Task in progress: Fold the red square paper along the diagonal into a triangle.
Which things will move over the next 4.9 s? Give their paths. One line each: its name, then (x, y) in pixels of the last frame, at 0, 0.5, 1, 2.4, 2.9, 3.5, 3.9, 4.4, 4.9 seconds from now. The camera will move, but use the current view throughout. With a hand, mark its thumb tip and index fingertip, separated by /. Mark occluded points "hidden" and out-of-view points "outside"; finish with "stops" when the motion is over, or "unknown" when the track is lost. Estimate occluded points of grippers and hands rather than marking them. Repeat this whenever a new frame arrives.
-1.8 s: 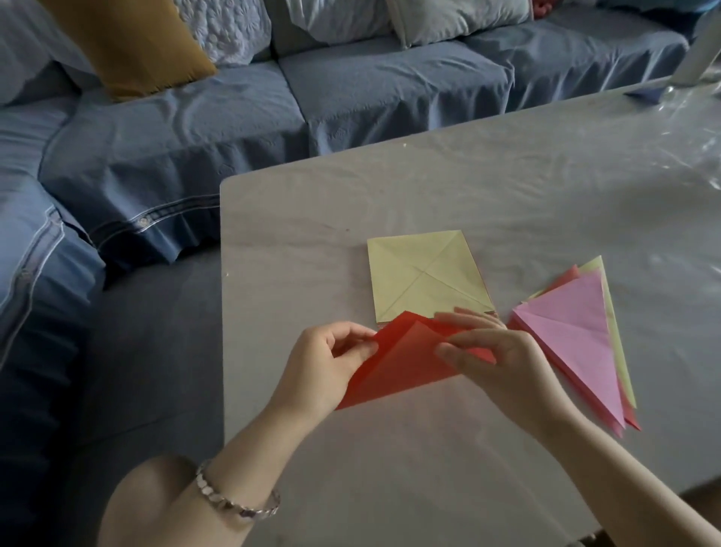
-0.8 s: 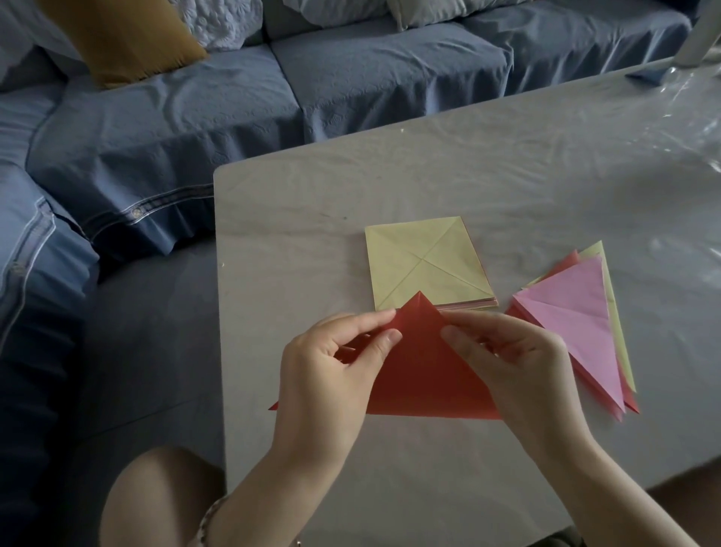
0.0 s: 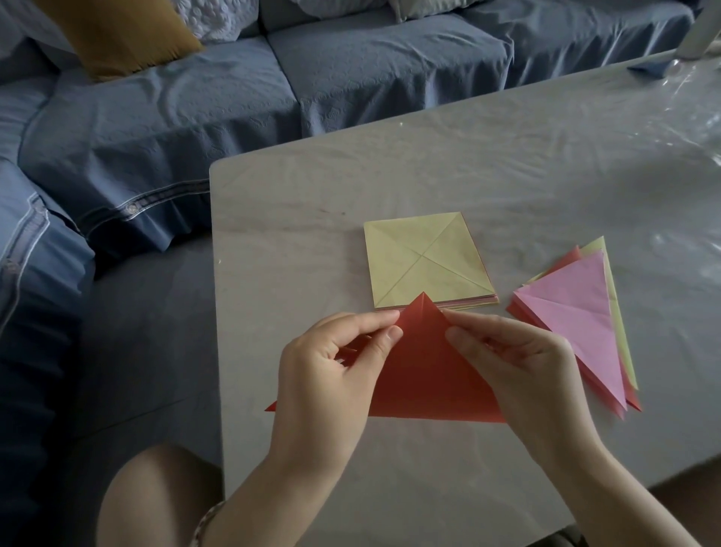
red square paper: (421, 372) (414, 377) (424, 398) (399, 390) (401, 390) (401, 391) (400, 391) (430, 354) (494, 311)
left hand: (402, 326)/(413, 311) (403, 330)/(408, 311) (404, 352)/(410, 334) (352, 372)/(355, 368) (354, 371)/(354, 366) (351, 372)/(351, 366) (350, 371)/(352, 365) (390, 330)/(391, 322) (424, 304)/(427, 299)
right hand: (446, 339)/(437, 305) (427, 340)/(421, 318) (415, 352)/(397, 346) (417, 329)/(429, 304) (414, 347)/(433, 277) (420, 445)/(418, 338) (421, 509)/(419, 363) (476, 355)/(460, 330) (484, 323)/(522, 269)

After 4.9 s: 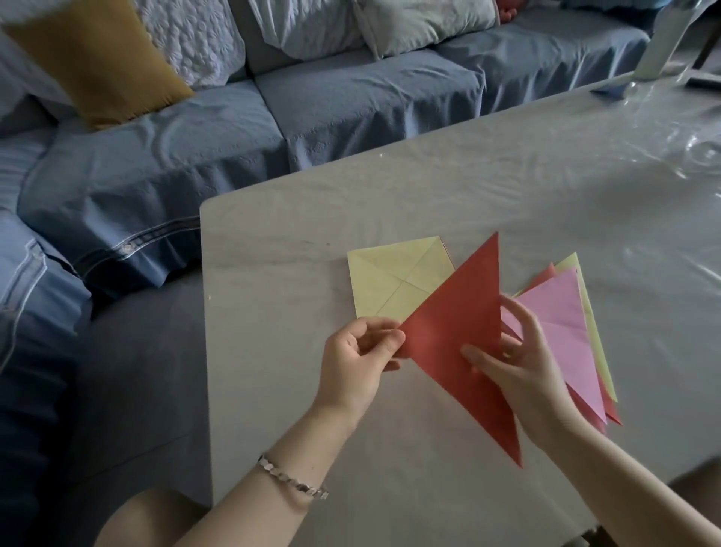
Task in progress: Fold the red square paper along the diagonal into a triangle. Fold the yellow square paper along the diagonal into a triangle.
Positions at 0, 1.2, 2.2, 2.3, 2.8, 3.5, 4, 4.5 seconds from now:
red square paper: (464, 336) (525, 344) stops
yellow square paper: (399, 279) (375, 315) (399, 376) (400, 378) (410, 405) (411, 404) (407, 410) (409, 420)
left hand: (401, 331)/(402, 326) (341, 357)/(327, 351) (348, 366)/(358, 369) (355, 365)/(366, 370) (388, 358)/(392, 333) (388, 357)/(391, 335) (384, 363)/(396, 356) (352, 364)/(355, 366)
right hand: (459, 347)/(492, 292) (424, 344)/(417, 344) (419, 357)/(421, 355) (419, 354)/(421, 350) (411, 351)/(420, 345) (413, 352)/(414, 346) (412, 360)/(412, 358) (371, 370)/(364, 355)

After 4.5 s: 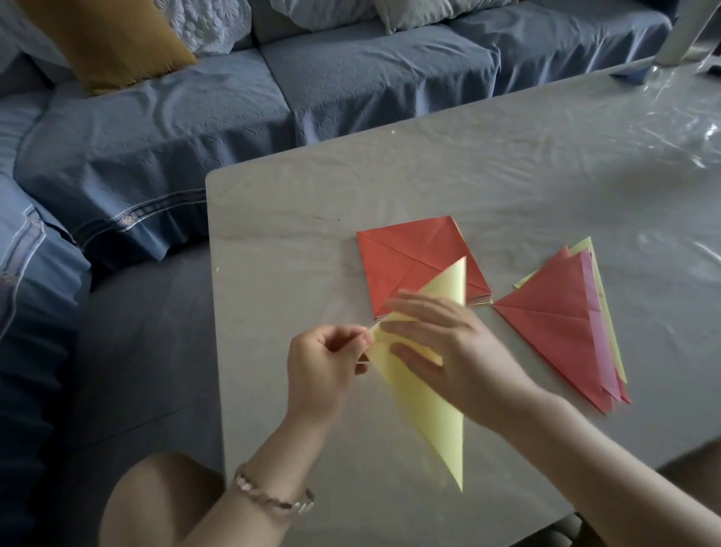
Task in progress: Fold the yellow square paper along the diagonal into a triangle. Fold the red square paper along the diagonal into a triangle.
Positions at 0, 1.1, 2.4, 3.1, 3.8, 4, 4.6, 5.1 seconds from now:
yellow square paper: (428, 389) (402, 373) (401, 370) (562, 303) (568, 317) stops
red square paper: (415, 259) (415, 259) (415, 259) (415, 259) (425, 256) (421, 260) (390, 337) (394, 356)
left hand: (367, 335)/(372, 337) (352, 356)/(354, 357) (348, 355)/(355, 356) (376, 296)/(367, 280) (400, 279)/(373, 270) (393, 285)/(372, 279) (336, 367)/(332, 361) (357, 314)/(354, 313)
right hand: (391, 340)/(381, 326) (418, 301)/(422, 277) (434, 484)/(402, 363) (559, 333)/(565, 295) (453, 306)/(440, 285) (452, 310)/(439, 284) (448, 387)/(423, 362) (431, 404)/(422, 405)

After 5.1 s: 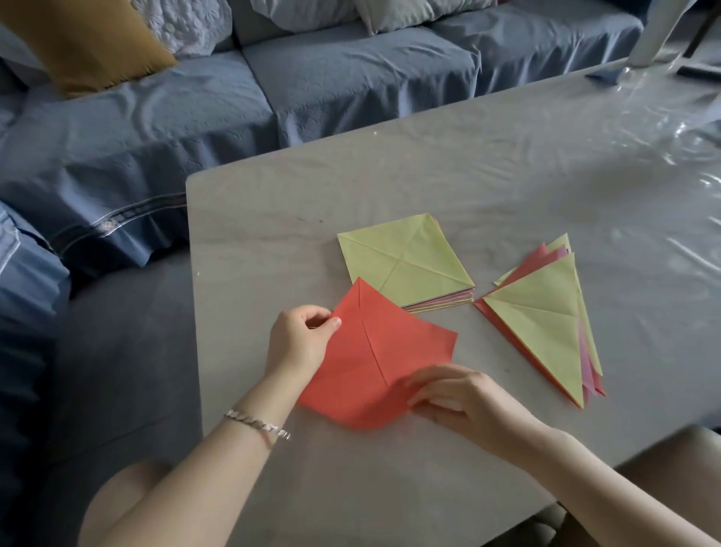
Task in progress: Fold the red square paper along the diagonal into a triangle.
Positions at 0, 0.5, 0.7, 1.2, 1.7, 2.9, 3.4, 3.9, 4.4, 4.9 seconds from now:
red square paper: (374, 356) (401, 376) (405, 380) (411, 386) (414, 388) (391, 369) (380, 378) (382, 380) stops
left hand: (338, 315)/(335, 315) (363, 349)/(375, 353) (387, 348)/(388, 326) (390, 352)/(396, 326) (391, 348)/(398, 323) (345, 338)/(347, 337) (333, 366)/(338, 366) stops
right hand: (411, 403)/(403, 404) (418, 353)/(418, 355) (415, 353)/(416, 357) (417, 347)/(422, 333) (424, 343)/(422, 333) (382, 336)/(368, 320) (398, 395)/(397, 392) (406, 364)/(413, 340) (400, 308)/(403, 280) (391, 401)/(391, 325)

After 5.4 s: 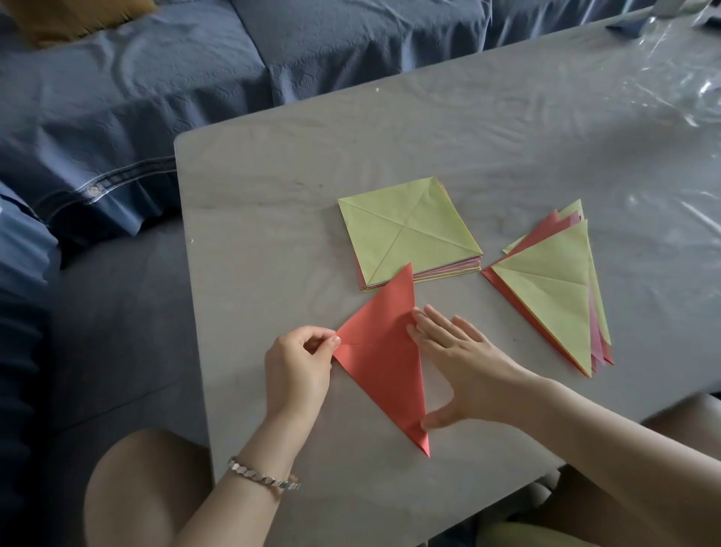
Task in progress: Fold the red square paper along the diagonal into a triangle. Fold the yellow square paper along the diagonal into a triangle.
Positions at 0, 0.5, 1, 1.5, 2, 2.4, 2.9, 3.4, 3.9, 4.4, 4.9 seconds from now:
red square paper: (386, 352) (387, 347) (537, 271) (557, 291) stops
yellow square paper: (406, 228) (406, 228) (406, 228) (409, 223) (411, 226) (382, 249) (380, 305) (384, 325) (414, 330) (425, 343) (421, 352)
blue square paper: hidden hidden hidden hidden hidden (445, 227) (368, 252) stops
left hand: (335, 335)/(341, 337) (332, 335)/(337, 334) (372, 292)/(375, 283) (377, 271)/(362, 246) (380, 254)/(357, 247) (330, 277)/(331, 283) (314, 327)/(313, 325) (347, 271)/(346, 271) (386, 302)/(396, 312) (402, 313)/(409, 287) (396, 313)/(402, 295)
right hand: (410, 423)/(405, 313) (397, 420)/(392, 325) (537, 286)/(536, 259) (453, 267)/(437, 242) (447, 301)/(436, 282) (426, 317)/(418, 289) (427, 345)/(412, 335) (416, 382)/(404, 383) (424, 312)/(429, 312) (423, 306)/(430, 306) (427, 304)/(431, 293)

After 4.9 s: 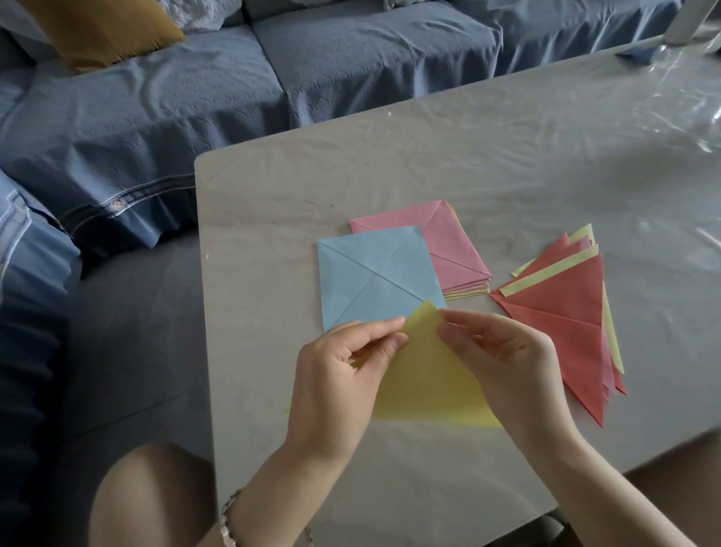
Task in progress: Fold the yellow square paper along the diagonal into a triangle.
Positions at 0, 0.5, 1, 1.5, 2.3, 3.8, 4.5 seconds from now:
yellow square paper: (426, 378) (429, 381) (430, 388) (442, 419) (383, 363) (386, 361) (552, 309)
left hand: (403, 336)/(409, 318) (410, 338)/(416, 312) (405, 340)/(415, 323) (402, 362)/(410, 362) (330, 351)/(339, 353) (330, 351)/(337, 352) (350, 310)/(305, 284)
right hand: (433, 328)/(437, 318) (432, 336)/(432, 317) (431, 337)/(433, 331) (404, 357)/(398, 348) (408, 352)/(414, 348) (419, 485)/(393, 369) (562, 334)/(563, 301)

